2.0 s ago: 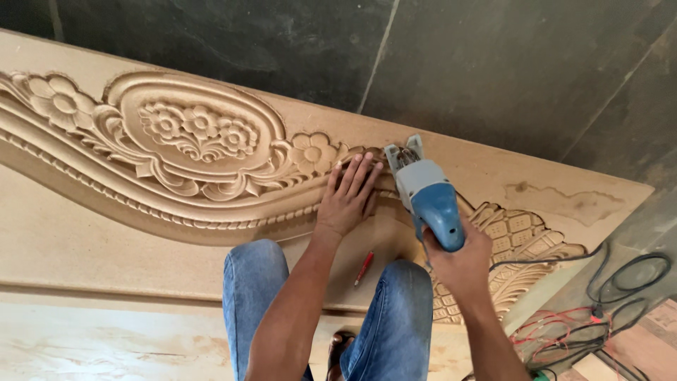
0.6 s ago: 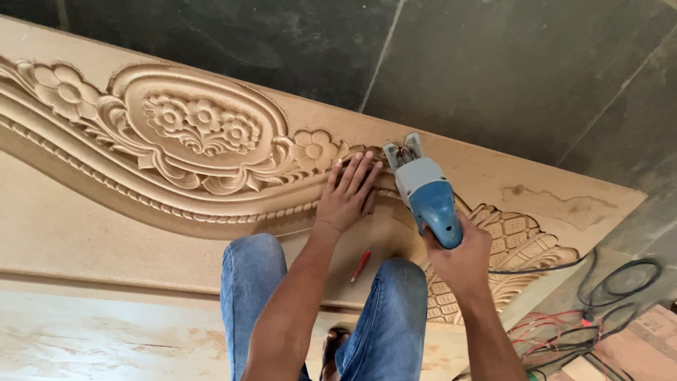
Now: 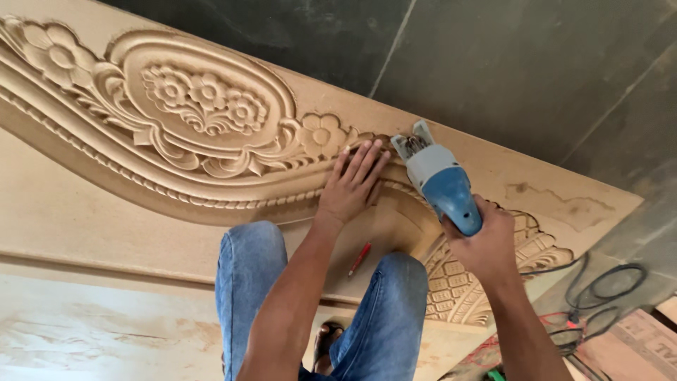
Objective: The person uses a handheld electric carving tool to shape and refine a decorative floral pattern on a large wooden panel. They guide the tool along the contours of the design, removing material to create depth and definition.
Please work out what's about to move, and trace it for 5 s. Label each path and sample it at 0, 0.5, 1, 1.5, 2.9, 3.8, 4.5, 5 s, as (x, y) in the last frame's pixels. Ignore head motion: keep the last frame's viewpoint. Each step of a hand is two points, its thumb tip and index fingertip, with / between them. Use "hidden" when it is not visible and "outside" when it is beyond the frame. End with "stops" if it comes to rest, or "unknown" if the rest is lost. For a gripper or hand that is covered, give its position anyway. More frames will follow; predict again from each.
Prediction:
blue and grey electric jigsaw: (441, 181) (444, 172) (448, 171) (445, 169) (459, 164) (458, 152) (460, 137) (456, 130)
left hand: (380, 180)/(385, 151) (380, 176)/(381, 149) (380, 177)/(383, 147) (382, 177)/(384, 148) (390, 174)/(391, 143) (381, 172)/(381, 143) (381, 168)/(378, 142) (381, 166)/(376, 139)
right hand: (444, 216)/(461, 209) (452, 207)/(463, 198) (458, 206)/(468, 196) (457, 204)/(465, 190) (475, 197)/(486, 182) (488, 183)/(493, 160) (496, 159)/(496, 133) (489, 146)/(495, 127)

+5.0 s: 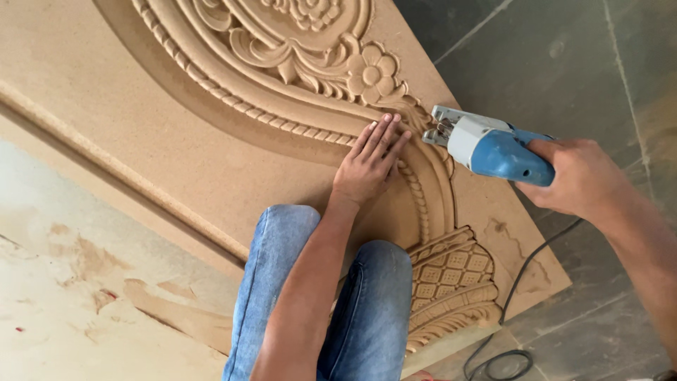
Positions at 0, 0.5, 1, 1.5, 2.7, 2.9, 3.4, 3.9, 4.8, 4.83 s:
blue and grey electric jigsaw: (491, 149) (488, 148) (493, 144) (489, 143) (479, 147) (477, 149) (476, 148) (485, 152) stops
right hand: (518, 173)/(528, 159) (522, 173)/(526, 156) (520, 169)/(524, 155) (515, 167)/(521, 152) (511, 179)/(516, 155) (509, 180)/(518, 163) (501, 184)/(512, 169) (515, 185)/(518, 161) (512, 179)/(519, 157) (512, 178)/(520, 158)

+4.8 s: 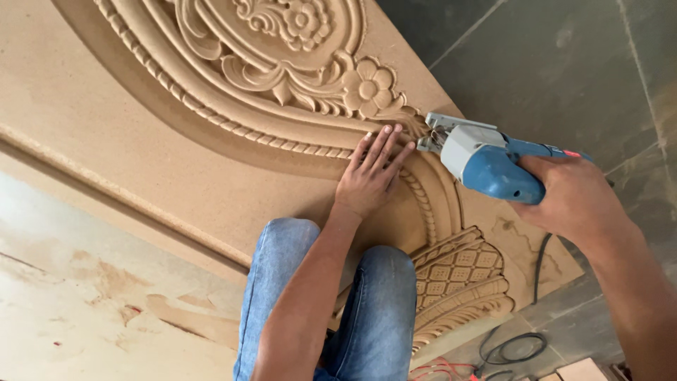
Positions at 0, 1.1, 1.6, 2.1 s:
blue and grey electric jigsaw: (484, 163) (473, 166) (468, 175) (460, 186)
right hand: (512, 193)/(520, 172) (500, 199)/(512, 183) (486, 208)/(498, 195) (475, 215)/(483, 197)

